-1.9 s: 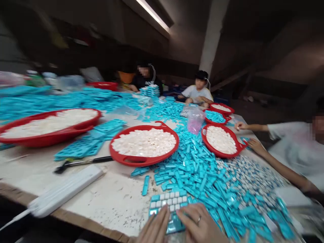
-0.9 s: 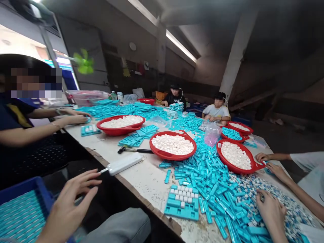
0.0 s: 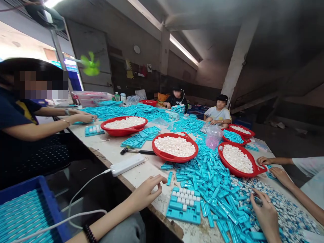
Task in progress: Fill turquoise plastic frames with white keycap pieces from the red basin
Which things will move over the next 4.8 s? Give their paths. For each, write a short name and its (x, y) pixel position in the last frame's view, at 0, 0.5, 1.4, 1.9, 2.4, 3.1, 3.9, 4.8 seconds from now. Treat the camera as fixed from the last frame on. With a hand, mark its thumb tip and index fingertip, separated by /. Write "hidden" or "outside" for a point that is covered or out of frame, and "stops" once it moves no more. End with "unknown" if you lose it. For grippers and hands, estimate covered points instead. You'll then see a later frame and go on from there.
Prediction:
turquoise keyboard frame with white keys: (184, 205) (184, 205) (184, 205) (183, 205) (182, 203) (184, 208) (186, 205) (168, 200)
left hand: (159, 188)/(166, 187) (152, 189)/(156, 188) (184, 196)/(186, 187) (188, 208)/(195, 193) (189, 209)/(195, 193) (184, 207)/(197, 194) (183, 209)/(198, 199) (170, 198)/(181, 187)
right hand: (252, 195)/(252, 189) (230, 191)/(229, 188) (191, 210)/(188, 208) (190, 211)/(188, 207) (189, 210)/(188, 209) (190, 211)/(187, 208) (178, 148)/(180, 148) (185, 186)/(183, 187)

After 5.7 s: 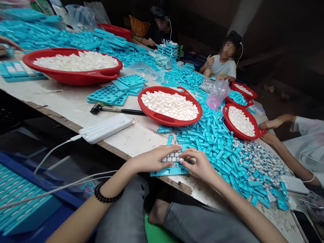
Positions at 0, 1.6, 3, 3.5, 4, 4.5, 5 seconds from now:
right hand: (182, 160)/(178, 158) (175, 166)/(171, 161) (173, 167)/(175, 168) (172, 167)/(174, 166) (174, 169)/(174, 161) (177, 171)/(173, 163) (181, 168)/(174, 164)

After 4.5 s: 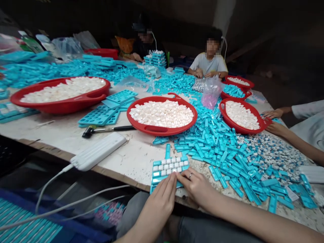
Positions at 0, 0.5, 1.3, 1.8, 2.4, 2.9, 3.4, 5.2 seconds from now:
turquoise keyboard frame with white keys: (170, 173) (171, 173) (170, 175) (169, 178) (166, 175) (167, 176) (170, 185) (174, 178)
left hand: (167, 192)/(176, 178) (171, 191)/(178, 179) (174, 181)/(174, 160) (172, 184)/(173, 163) (175, 182)/(180, 152) (177, 184)/(182, 154) (183, 194)/(187, 158) (185, 179)/(186, 151)
right hand: (180, 183)/(175, 175) (183, 180)/(175, 177) (180, 180)/(176, 177) (179, 183)/(178, 181) (178, 182)/(177, 180) (186, 182)/(183, 182) (278, 114)/(278, 115) unknown

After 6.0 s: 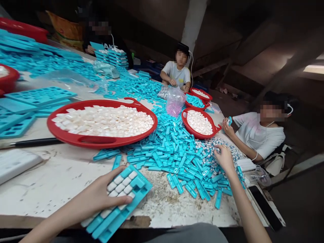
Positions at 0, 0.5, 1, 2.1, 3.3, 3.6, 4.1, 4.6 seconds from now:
turquoise keyboard frame with white keys: (116, 202) (112, 195) (126, 189) (117, 191) (122, 189) (122, 190) (124, 192) (125, 192)
left hand: (130, 193)/(131, 165) (129, 177)/(123, 161) (141, 179)/(135, 160) (125, 169)/(122, 160) (135, 174)/(125, 162) (131, 170)/(124, 162) (123, 165)/(124, 163) (126, 166)/(123, 163)
right hand: (216, 149)/(214, 147) (215, 150)/(213, 149) (144, 157)/(139, 153) (135, 173)/(132, 176) (140, 170)/(136, 171) (141, 171)/(137, 172) (140, 172)/(137, 176) (141, 171)/(138, 175)

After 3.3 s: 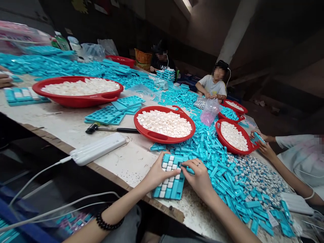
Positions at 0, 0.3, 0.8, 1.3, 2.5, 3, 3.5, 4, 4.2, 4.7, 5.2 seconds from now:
turquoise keyboard frame with white keys: (170, 177) (169, 178) (170, 180) (171, 181) (173, 180) stops
left hand: (179, 168)/(172, 155) (177, 164)/(171, 156) (172, 158)/(171, 157) (173, 159)/(170, 157) (174, 160)/(171, 157) stops

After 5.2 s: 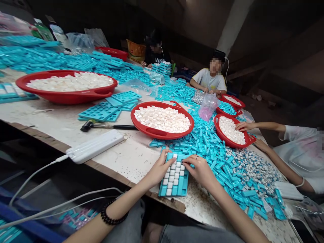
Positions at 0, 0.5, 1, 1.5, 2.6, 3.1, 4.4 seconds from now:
white keycap: hidden hidden hidden hidden (188, 147) (180, 160) (182, 161)
right hand: (184, 165)/(181, 165) (175, 128)/(171, 126) (175, 126)/(173, 125) (175, 127)/(174, 127) (187, 149)/(187, 147) (181, 161)/(181, 157) (178, 164)/(184, 151)

